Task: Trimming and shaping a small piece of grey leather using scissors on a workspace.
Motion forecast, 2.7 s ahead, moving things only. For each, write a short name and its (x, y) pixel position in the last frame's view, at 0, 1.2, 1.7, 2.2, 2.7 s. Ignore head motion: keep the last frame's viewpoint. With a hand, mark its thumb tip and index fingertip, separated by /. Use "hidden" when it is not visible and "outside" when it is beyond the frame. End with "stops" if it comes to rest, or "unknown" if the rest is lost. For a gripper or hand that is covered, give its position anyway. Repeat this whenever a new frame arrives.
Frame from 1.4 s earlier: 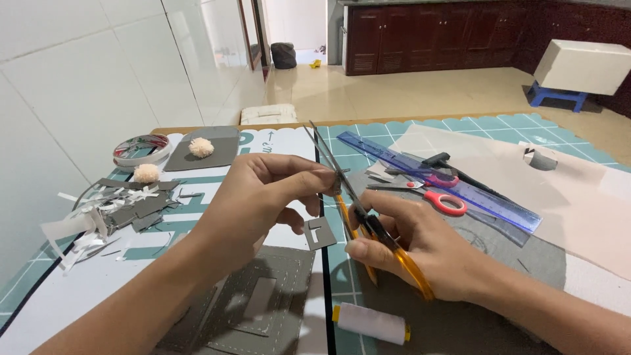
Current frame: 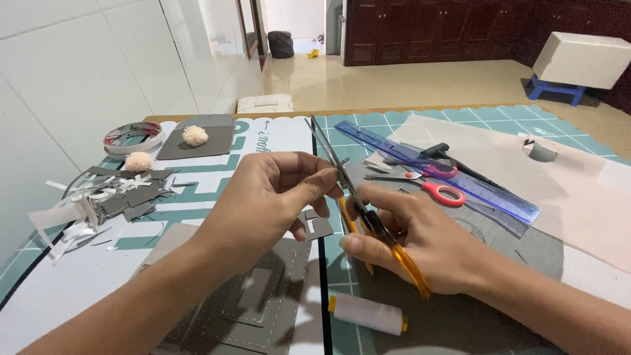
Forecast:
orange-handled scissors: (362, 207) (359, 204) (358, 202) (420, 142) (415, 144)
small grey leather piece: (338, 177) (339, 172) (338, 169) (337, 162) (355, 188)
left hand: (336, 176)/(343, 185) (338, 174)/(346, 180) (336, 171)/(344, 173) (334, 165)/(342, 173) (355, 188)/(358, 195)
right hand: (339, 236)/(345, 232) (335, 232)/(341, 231) (335, 230)/(341, 228) (378, 173)/(384, 156) (367, 186)/(385, 161)

